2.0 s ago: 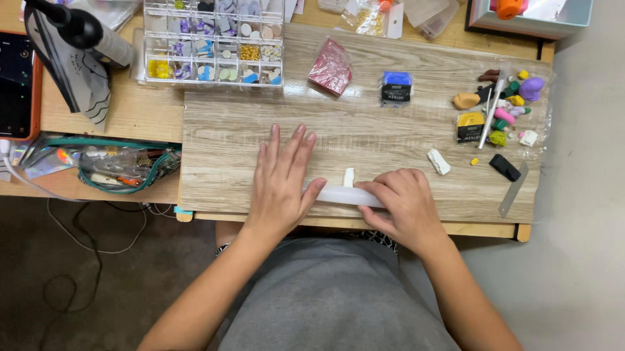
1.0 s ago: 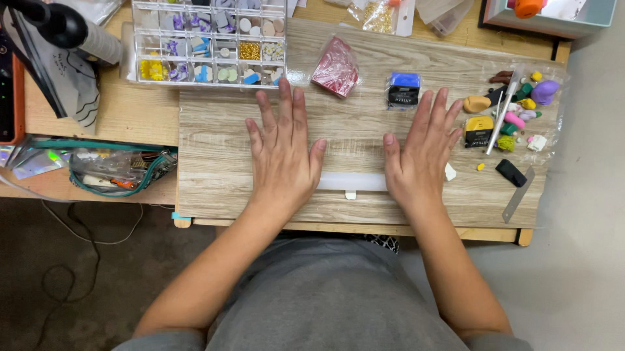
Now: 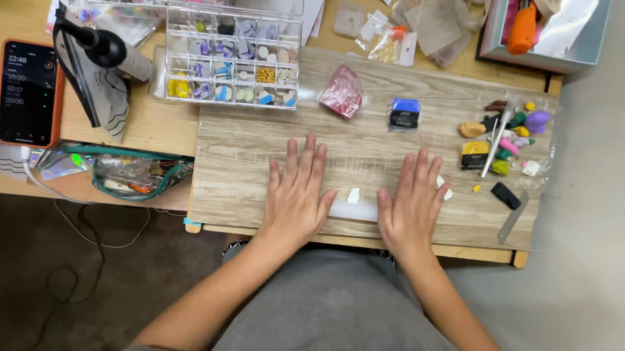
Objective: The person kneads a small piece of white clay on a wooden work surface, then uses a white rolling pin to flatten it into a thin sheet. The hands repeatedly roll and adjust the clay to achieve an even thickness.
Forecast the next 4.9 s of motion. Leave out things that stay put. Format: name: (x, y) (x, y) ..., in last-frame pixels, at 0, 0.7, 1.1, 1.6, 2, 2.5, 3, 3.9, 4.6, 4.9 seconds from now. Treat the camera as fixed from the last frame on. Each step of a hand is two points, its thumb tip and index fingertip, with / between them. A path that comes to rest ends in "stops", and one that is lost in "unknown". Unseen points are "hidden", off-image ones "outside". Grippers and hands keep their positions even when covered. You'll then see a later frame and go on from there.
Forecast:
translucent white rolling pin: (350, 211) (351, 198) (350, 197) (352, 206) (351, 196) (353, 203) (352, 208) (354, 207) (353, 192) (354, 197)
left hand: (336, 190)/(323, 146) (339, 165)/(323, 118) (342, 161)/(324, 114) (342, 183)/(327, 137) (343, 163)/(329, 115) (348, 181)/(336, 133) (346, 199)/(340, 153) (349, 202)/(343, 154) (353, 169)/(343, 119) (352, 181)/(344, 134)
right hand: (382, 189)/(410, 154) (385, 160)/(423, 125) (386, 158)/(419, 123) (381, 176)/(412, 141) (382, 158)/(419, 123) (384, 175)/(415, 140) (375, 196)/(405, 159) (376, 199)/(406, 163) (384, 169)/(418, 133) (381, 176)/(408, 138)

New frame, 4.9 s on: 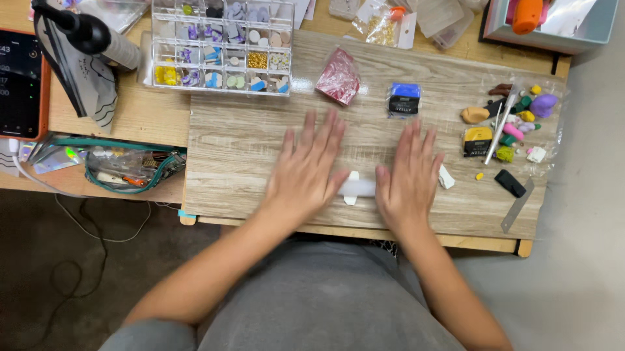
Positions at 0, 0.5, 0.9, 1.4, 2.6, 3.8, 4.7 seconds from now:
translucent white rolling pin: (353, 187) (352, 192) (349, 184) (349, 177) (348, 204) (350, 189) (348, 196)
left hand: (350, 171)/(342, 122) (344, 174)/(324, 182) (338, 154)/(319, 170) (339, 138)/(321, 155) (334, 165)/(320, 177) (340, 139)/(324, 153) (338, 148)/(323, 163)
right hand: (381, 165)/(408, 126) (370, 174)/(388, 195) (380, 154)/(392, 180) (381, 145)/(392, 170) (388, 163)/(393, 188) (384, 136)/(393, 161) (378, 160)/(385, 185)

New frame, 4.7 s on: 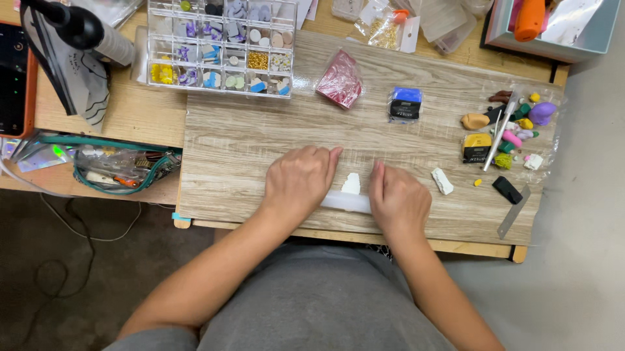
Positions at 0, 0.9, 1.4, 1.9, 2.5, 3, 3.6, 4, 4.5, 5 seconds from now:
translucent white rolling pin: (346, 202) (345, 185) (346, 204) (374, 231) (396, 180) (369, 177) (341, 216) (343, 205) (346, 201) (343, 195)
small piece of white clay: (351, 185) (351, 185) (351, 185) (348, 198) (353, 207) (348, 200) (348, 193) stops
left hand: (337, 154)/(321, 168) (349, 123)/(329, 139) (341, 173)/(340, 161) (346, 182)/(343, 174) (347, 215)/(346, 212) (355, 226)/(349, 217) (324, 186)/(309, 199) (327, 168)/(313, 181) (329, 173)/(318, 186) (325, 160)/(313, 174)
right hand: (376, 165)/(382, 190) (382, 129)/(390, 155) (360, 210)/(371, 191) (401, 246)/(417, 231) (406, 207)/(432, 195) (384, 204)/(405, 189) (369, 190)/(383, 215) (378, 175)/(393, 190) (380, 167)/(392, 183) (376, 169)/(389, 183)

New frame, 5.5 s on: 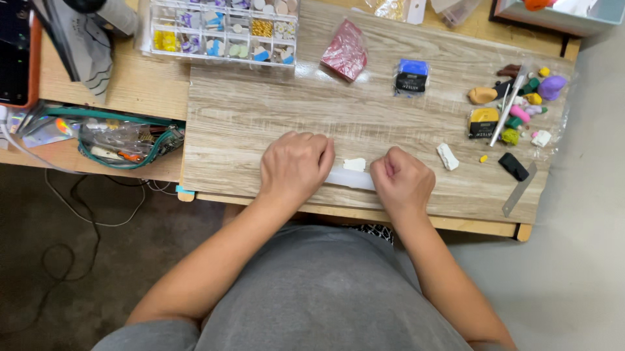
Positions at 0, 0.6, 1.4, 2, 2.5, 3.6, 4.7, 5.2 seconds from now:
translucent white rolling pin: (348, 177) (348, 186) (347, 188) (348, 181) (347, 184) (349, 175) (335, 181) (344, 220)
left hand: (329, 144)/(318, 160) (333, 166)/(321, 179) (326, 161)/(315, 174) (328, 145)/(317, 156) (327, 161)/(320, 171) (332, 142)/(323, 157) (335, 167)/(323, 178) (350, 163)/(351, 159)
right hand: (382, 163)/(394, 179) (381, 170)/(391, 194) (383, 164)/(393, 179) (389, 147)/(402, 163) (384, 161)/(395, 176) (384, 144)/(394, 159) (366, 164)/(380, 164) (374, 227)/(384, 210)

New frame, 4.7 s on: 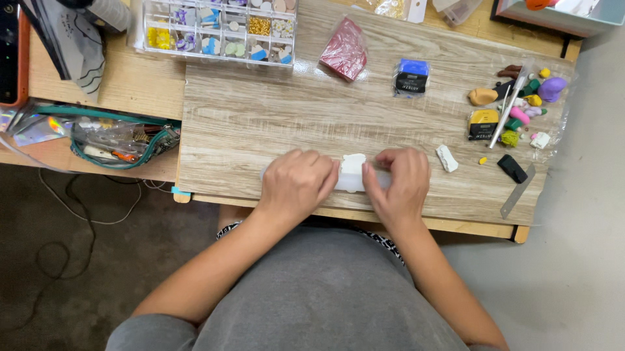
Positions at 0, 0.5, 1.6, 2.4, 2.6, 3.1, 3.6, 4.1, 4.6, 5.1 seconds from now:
translucent white rolling pin: (334, 181) (342, 220) (394, 144) (396, 141) (396, 142) (395, 142) (393, 142) (346, 191) (342, 186) (345, 176)
small piece of white clay: (353, 168) (355, 176) (357, 184) (355, 179) (354, 177) (353, 174) (356, 184) (348, 177) stops
left hand: (335, 167)/(322, 179) (349, 163)/(350, 159) (359, 202)/(353, 194) (355, 184)/(359, 182) (360, 180)/(361, 173) (347, 168)/(349, 163) (350, 173)/(352, 168) (322, 167)/(320, 136) (338, 163)/(309, 172) (332, 133)/(319, 148)
right hand: (366, 164)/(379, 164) (372, 227)/(383, 210) (405, 171)/(432, 163) (405, 168)/(431, 162) (407, 172)/(432, 164) (406, 171)/(430, 164) (404, 173)/(430, 165) (355, 200)/(376, 189) (371, 163)/(388, 190) (374, 134)/(390, 162)

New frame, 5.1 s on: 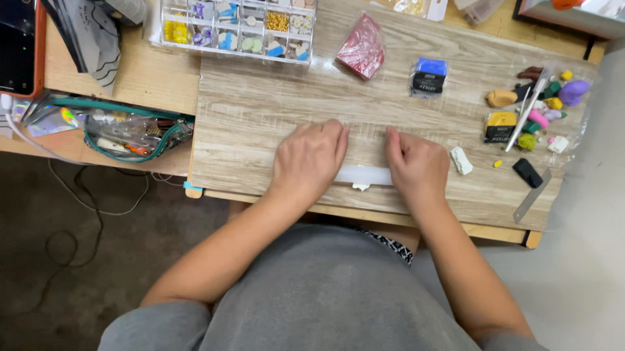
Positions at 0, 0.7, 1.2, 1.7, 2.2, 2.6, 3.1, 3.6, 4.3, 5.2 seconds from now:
translucent white rolling pin: (358, 175) (358, 173) (359, 163) (362, 164) (358, 153) (370, 133) (406, 118) (430, 118) (357, 166) (360, 156)
small piece of white clay: (360, 184) (360, 184) (360, 184) (360, 184) (371, 176) (375, 159) (370, 154) (373, 169) (364, 155) (364, 155)
left hand: (348, 132)/(334, 146) (347, 135)/(333, 150) (345, 124)/(332, 138) (354, 132)/(338, 143) (339, 176)/(328, 185) (393, 171)/(378, 155) (375, 156)/(377, 146) (383, 175)/(367, 166) (337, 146)/(340, 128) (346, 110)/(341, 104)
right hand: (389, 133)/(404, 162) (392, 141)/(400, 169) (400, 123)/(401, 149) (402, 126)/(405, 154) (384, 187)/(393, 168) (387, 181)/(398, 166) (418, 182)/(408, 166) (436, 176)/(428, 167) (375, 187)/(382, 162) (397, 122)/(436, 81)

